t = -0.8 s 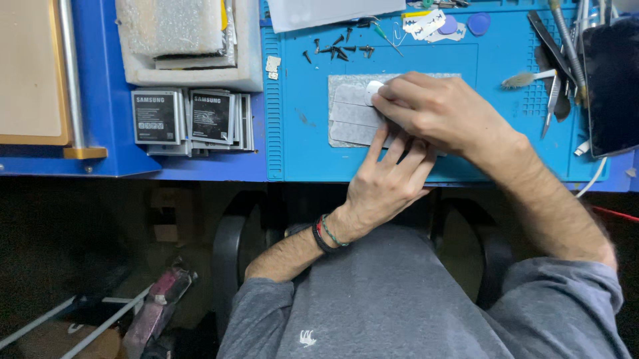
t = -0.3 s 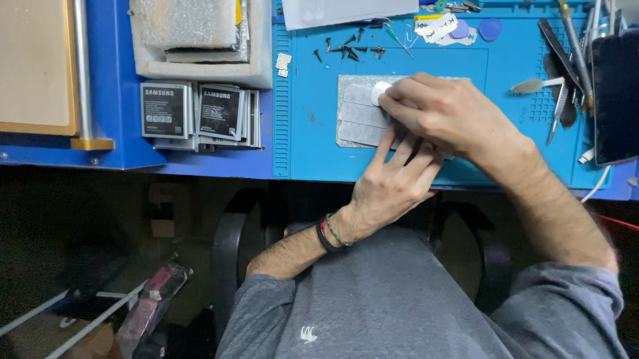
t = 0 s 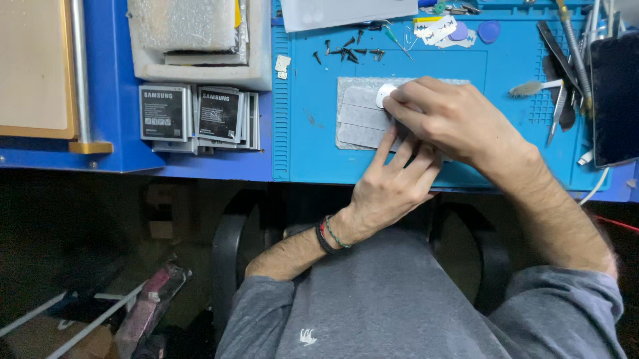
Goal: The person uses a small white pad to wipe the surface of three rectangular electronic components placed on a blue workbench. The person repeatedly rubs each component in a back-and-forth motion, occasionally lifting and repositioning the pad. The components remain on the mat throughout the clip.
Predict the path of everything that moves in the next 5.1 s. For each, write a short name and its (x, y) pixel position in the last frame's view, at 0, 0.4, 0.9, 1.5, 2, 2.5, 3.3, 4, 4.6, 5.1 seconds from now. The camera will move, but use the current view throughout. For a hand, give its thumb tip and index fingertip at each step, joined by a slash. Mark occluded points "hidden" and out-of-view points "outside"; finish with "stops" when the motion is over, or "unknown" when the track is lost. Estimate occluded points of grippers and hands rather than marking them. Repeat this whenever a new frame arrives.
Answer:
small white pad: (386, 95) (397, 108) (385, 109) (420, 110) (412, 105) (437, 114) (459, 124) (452, 117) (458, 130) (458, 132)
left hand: (435, 164)/(438, 151) (430, 162)/(439, 146) (427, 165)/(437, 150) (431, 162)/(438, 144) (436, 169)/(436, 150) (432, 168)/(443, 142) (436, 179)/(445, 142) (432, 189)/(445, 141) (440, 174)/(445, 140) (440, 171)/(445, 139)
right hand: (410, 112)/(391, 99) (425, 125)/(400, 112) (412, 124)/(387, 114) (444, 127)/(424, 116) (435, 125)/(416, 111) (466, 129)/(443, 119) (487, 143)/(464, 131) (473, 136)/(457, 125) (476, 149)/(462, 136) (474, 146)/(460, 138)

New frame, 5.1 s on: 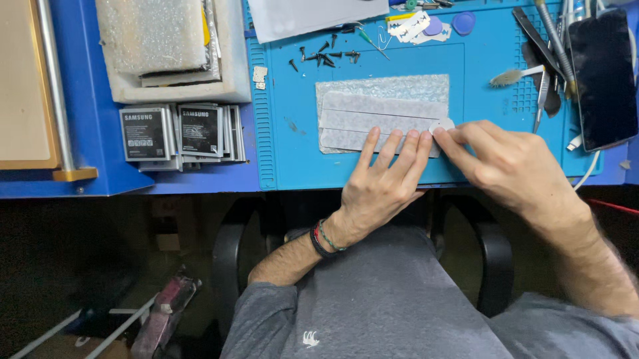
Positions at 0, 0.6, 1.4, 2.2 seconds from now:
small white pad: (441, 127) (441, 115) (443, 162) (444, 114)
left hand: (426, 168)/(428, 135) (429, 171)/(427, 135) (435, 177)/(425, 136) (414, 154)/(400, 93)
right hand: (459, 139)/(444, 133) (462, 133)/(441, 123) (476, 169)/(444, 163) (458, 121)/(443, 115)

